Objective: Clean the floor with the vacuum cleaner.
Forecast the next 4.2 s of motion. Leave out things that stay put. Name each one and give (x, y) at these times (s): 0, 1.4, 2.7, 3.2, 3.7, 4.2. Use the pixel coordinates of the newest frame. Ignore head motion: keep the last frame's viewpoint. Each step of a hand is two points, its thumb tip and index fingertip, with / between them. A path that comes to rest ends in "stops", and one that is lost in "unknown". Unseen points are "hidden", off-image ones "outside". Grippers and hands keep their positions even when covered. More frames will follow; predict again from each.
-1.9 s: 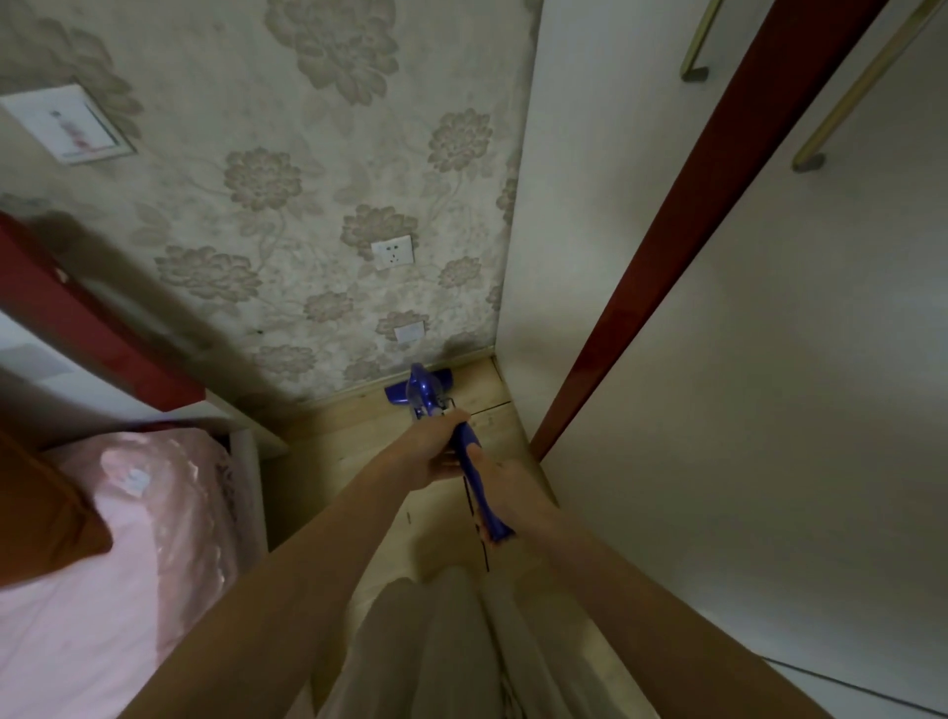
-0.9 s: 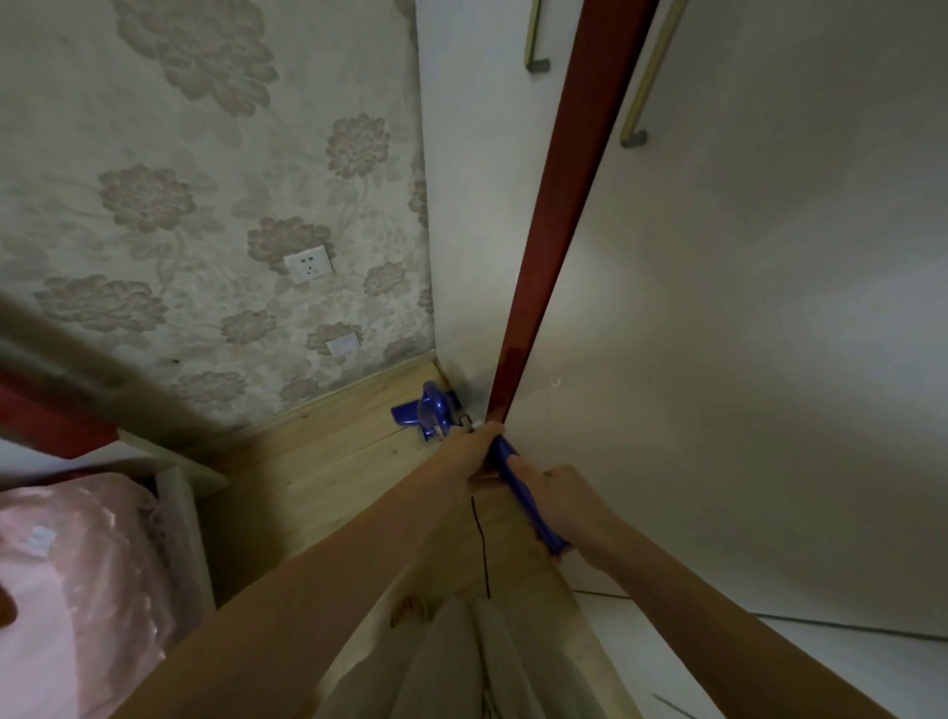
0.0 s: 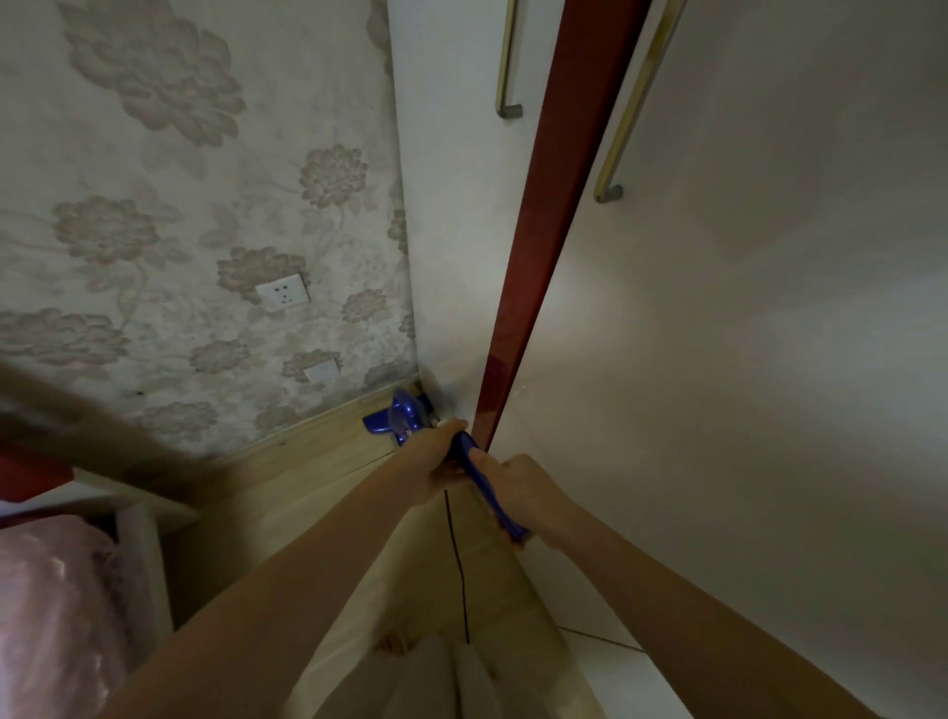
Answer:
blue corded stick vacuum cleaner: (406, 417) (356, 465) (193, 540) (191, 506) (177, 489) (190, 526)
left hand: (470, 429)/(466, 438) (413, 484)/(412, 495) (309, 538)/(310, 545) (275, 527)/(279, 525) (269, 505)/(270, 510) (297, 559)/(292, 558)
right hand: (471, 448)/(486, 486) (414, 511)/(424, 551) (284, 576)/(296, 642) (240, 560)/(238, 624) (236, 543)/(245, 597) (237, 613)/(247, 668)

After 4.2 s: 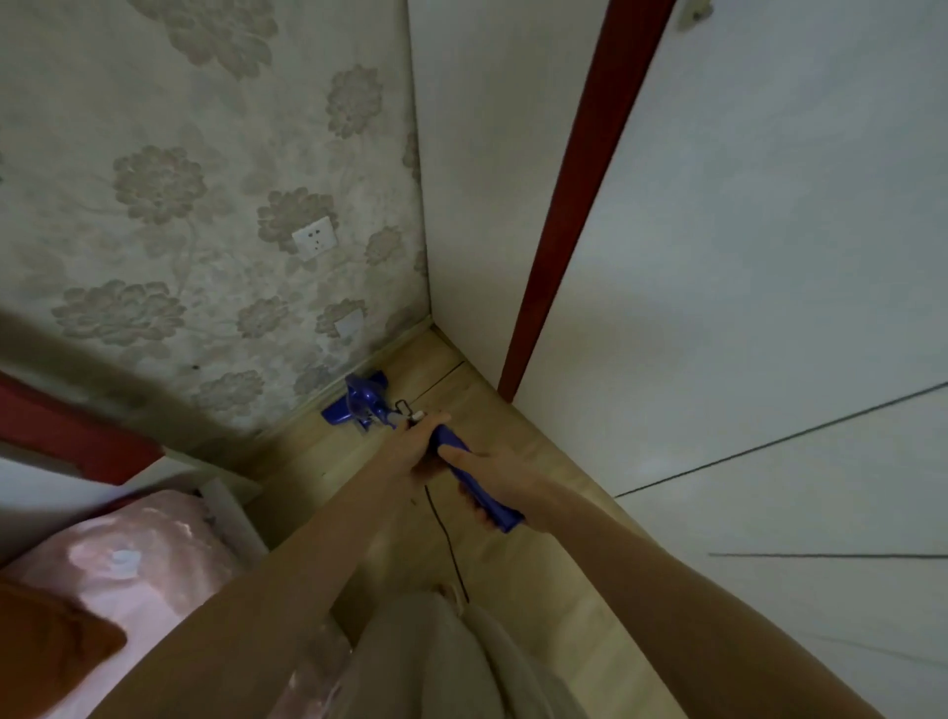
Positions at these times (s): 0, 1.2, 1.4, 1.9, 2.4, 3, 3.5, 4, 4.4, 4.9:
blue corded stick vacuum cleaner: (366, 402) outside outside hidden hidden hidden hidden hidden hidden hidden
left hand: (454, 417)/(444, 422) outside outside unknown
right hand: (441, 445)/(459, 485) outside unknown

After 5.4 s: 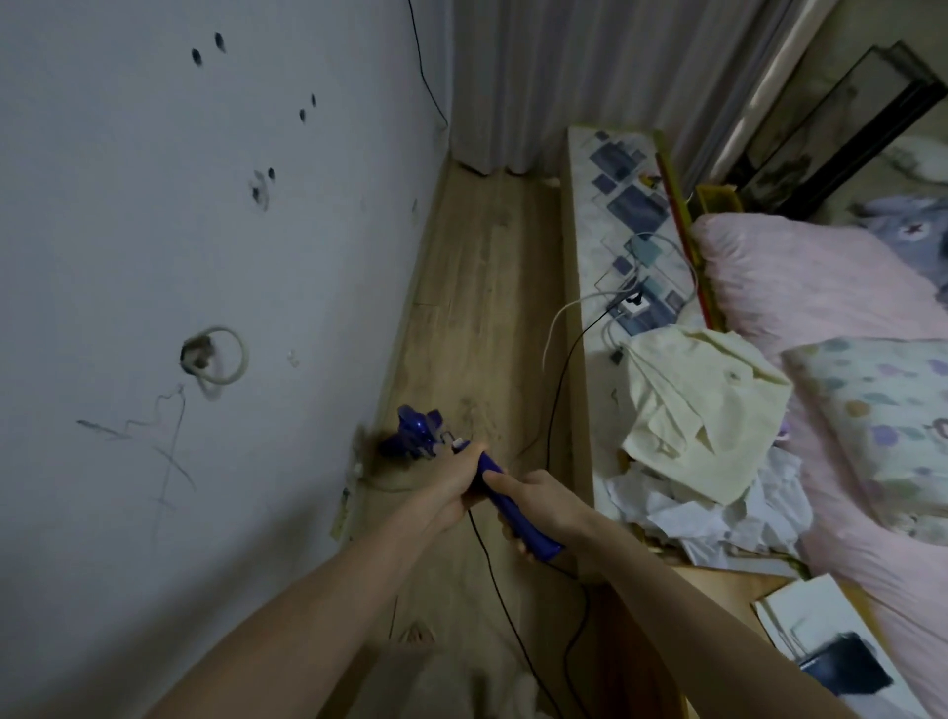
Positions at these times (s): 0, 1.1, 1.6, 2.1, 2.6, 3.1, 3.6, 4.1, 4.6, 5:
blue corded stick vacuum cleaner: (419, 436) (475, 379) (459, 357) (431, 328) (459, 342) (517, 332) (512, 337) (496, 344) (521, 341) (495, 347)
left hand: (489, 451)/(486, 453) (565, 341)/(567, 352) (561, 315)/(562, 328) (511, 276)/(518, 292) (532, 274)/(539, 285) (583, 282)/(591, 292) (583, 294)/(587, 307) (578, 308)/(561, 324) (592, 286)/(595, 299) (576, 299)/(574, 311)
right hand: (484, 470)/(495, 509) (573, 347)/(613, 363) (580, 302)/(598, 318) (515, 270)/(565, 275) (566, 268)/(560, 261) (599, 280)/(643, 275) (603, 290)/(643, 292) (600, 304)/(637, 322) (608, 272)/(647, 284) (589, 291)/(629, 303)

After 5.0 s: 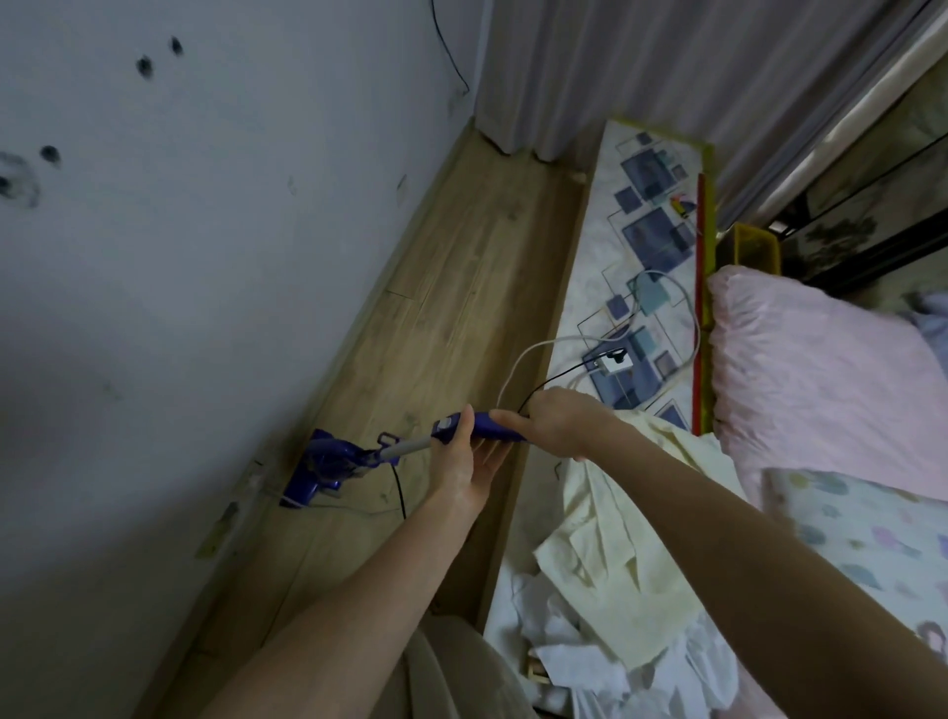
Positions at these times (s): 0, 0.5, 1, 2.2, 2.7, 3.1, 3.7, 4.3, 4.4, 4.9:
blue corded stick vacuum cleaner: (336, 461) (358, 471) (336, 467) (325, 482) (345, 487) (328, 478) (335, 474) (424, 433) (425, 423) (349, 351)
left hand: (475, 410)/(479, 416) (487, 401)/(498, 411) (463, 404)/(476, 414) (462, 433)/(466, 443) (477, 428)/(485, 436) (465, 436)/(470, 441) (461, 428)/(466, 433) (543, 390)/(543, 397) (545, 379)/(546, 387) (463, 311)/(465, 325)
right hand: (487, 410)/(541, 436) (502, 402)/(559, 424) (476, 406)/(532, 430) (479, 436)/(523, 476) (491, 430)/(542, 464) (483, 440)/(534, 475) (473, 433)/(523, 462) (559, 394)/(610, 420) (560, 380)/(611, 405) (473, 307)/(521, 333)

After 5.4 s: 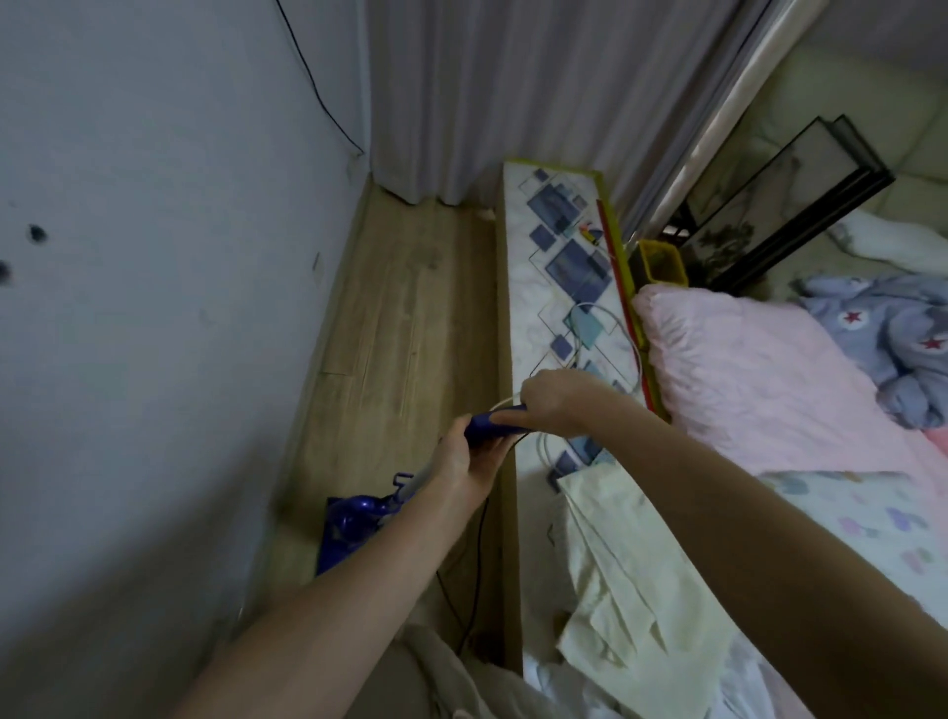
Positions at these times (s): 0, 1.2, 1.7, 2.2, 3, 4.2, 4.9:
blue corded stick vacuum cleaner: (360, 520) (389, 511) (443, 513) (373, 504) (444, 501) (403, 476) (386, 418)
left hand: (478, 418)/(489, 422) (504, 438)/(508, 444) (565, 435)/(571, 441) (479, 436)/(483, 439) (557, 425)/(561, 434) (517, 406)/(523, 409) (494, 361)/(496, 372)
right hand: (487, 415)/(544, 419) (519, 438)/(568, 451) (577, 435)/(623, 447) (490, 434)/(539, 446) (570, 425)/(620, 436) (526, 404)/(580, 419) (506, 363)/(551, 378)

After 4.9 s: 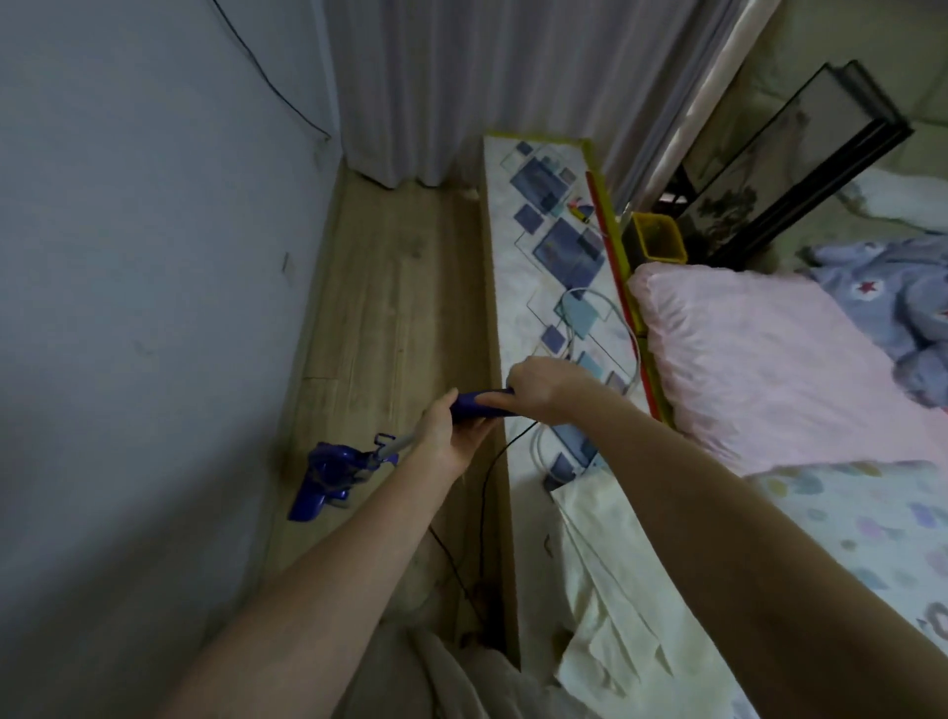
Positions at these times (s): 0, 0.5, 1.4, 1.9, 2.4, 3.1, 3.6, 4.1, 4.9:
blue corded stick vacuum cleaner: (338, 468) (342, 418) (357, 429) (328, 448) (332, 462) (349, 453) (408, 449) (326, 454) (352, 452)
left hand: (464, 391)/(468, 400) (414, 340)/(424, 348) (422, 328)/(435, 330) (421, 373)/(430, 383) (414, 377)/(426, 383) (439, 363)/(447, 371) (492, 352)/(506, 358) (412, 364)/(420, 373) (457, 389)/(461, 401)
right hand: (475, 395)/(530, 409) (428, 335)/(474, 343) (429, 323)/(482, 322) (434, 373)/(481, 380) (421, 376)/(476, 384) (452, 363)/(503, 370) (501, 347)/(557, 349) (422, 359)/(474, 368) (467, 397)/(495, 407)

